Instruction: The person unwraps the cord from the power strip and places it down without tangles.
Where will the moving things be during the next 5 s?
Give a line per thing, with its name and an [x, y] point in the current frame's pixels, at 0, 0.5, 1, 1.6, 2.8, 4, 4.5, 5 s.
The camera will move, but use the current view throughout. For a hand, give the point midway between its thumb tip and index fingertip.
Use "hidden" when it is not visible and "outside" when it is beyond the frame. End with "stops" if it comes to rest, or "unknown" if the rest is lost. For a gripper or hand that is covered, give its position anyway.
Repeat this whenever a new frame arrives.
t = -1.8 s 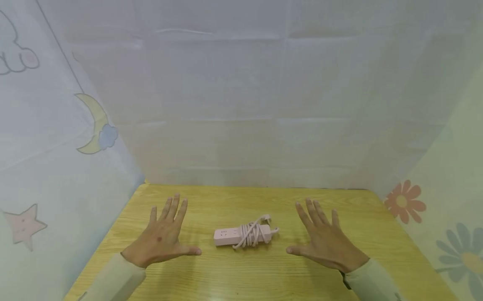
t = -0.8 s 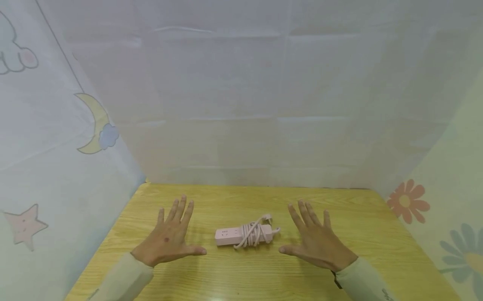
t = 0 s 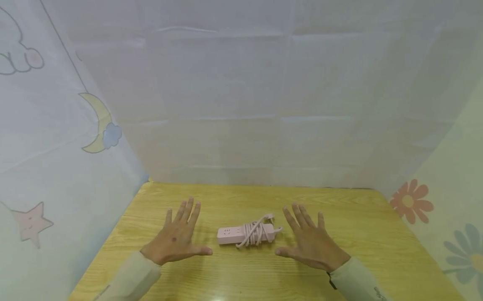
right hand: [285, 230] [283, 232] [279, 234] [276, 235] unknown

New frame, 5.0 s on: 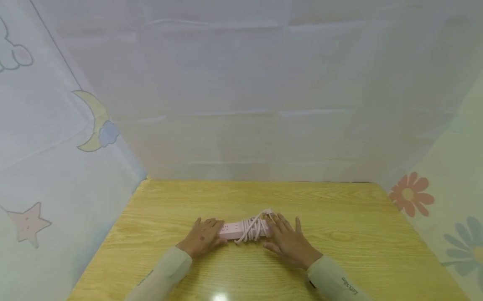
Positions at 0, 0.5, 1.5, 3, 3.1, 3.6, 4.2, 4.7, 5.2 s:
pink power strip with cord: [244, 229] [244, 230] [246, 232] [243, 238] stops
left hand: [230, 232] [231, 232] [235, 236] [229, 241] stops

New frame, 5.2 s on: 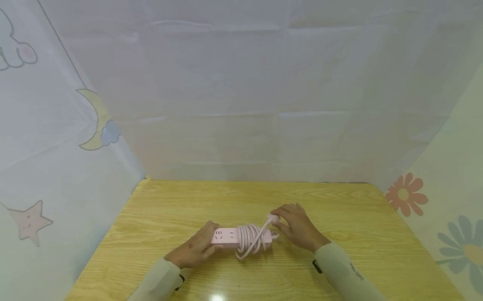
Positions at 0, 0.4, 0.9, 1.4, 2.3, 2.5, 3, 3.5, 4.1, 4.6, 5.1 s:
pink power strip with cord: [241, 237] [241, 233] [239, 229] [239, 227] [241, 227] [240, 227] [240, 225] stops
left hand: [228, 240] [226, 237] [224, 233] [224, 232] [227, 231] [227, 231] [227, 229] stops
right hand: [277, 220] [280, 223] [282, 231] [281, 238] [279, 253] [278, 256] [279, 268] [278, 273] [278, 278] [276, 263] [277, 250]

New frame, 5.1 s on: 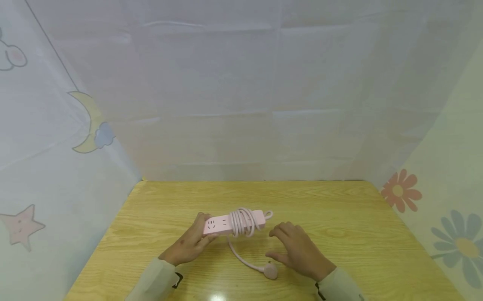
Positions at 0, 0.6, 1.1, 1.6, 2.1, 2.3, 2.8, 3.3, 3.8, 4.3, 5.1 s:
pink power strip with cord: [235, 222] [234, 222] [236, 223] [237, 225] [238, 225] [238, 225] [239, 226] [242, 229] [241, 231] stops
left hand: [222, 226] [221, 227] [222, 228] [224, 229] [224, 230] [224, 230] [226, 231] [228, 232] [227, 234] [226, 230] [223, 213]
right hand: [273, 248] [273, 237] [273, 231] [271, 225] [268, 225] [268, 225] [267, 227] [266, 232] [265, 233] stops

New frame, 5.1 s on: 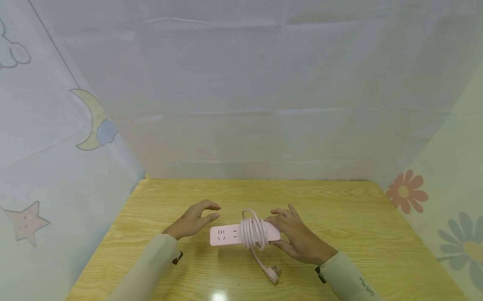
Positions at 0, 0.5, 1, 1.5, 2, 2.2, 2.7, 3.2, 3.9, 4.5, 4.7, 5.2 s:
left hand: [225, 212] [239, 213] [243, 215] [238, 223] [235, 220] [234, 218] [232, 219] [230, 220] [228, 221] [228, 227] [227, 228] [224, 229]

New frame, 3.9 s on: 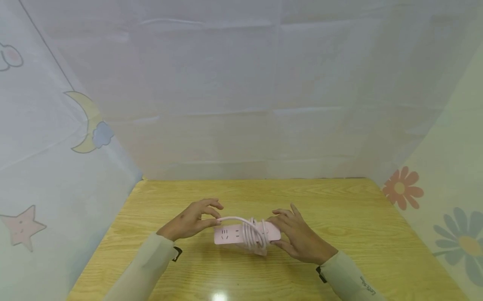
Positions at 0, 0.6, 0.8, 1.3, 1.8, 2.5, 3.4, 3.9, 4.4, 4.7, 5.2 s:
pink power strip with cord: [248, 233] [249, 230] [250, 229] [252, 228] [252, 226] [253, 225] [254, 223] stops
left hand: [227, 220] [227, 227] [226, 227] [223, 229] [219, 228] [213, 230] [210, 232] stops
right hand: [272, 234] [273, 231] [274, 231] [276, 230] [277, 229] [279, 228] stops

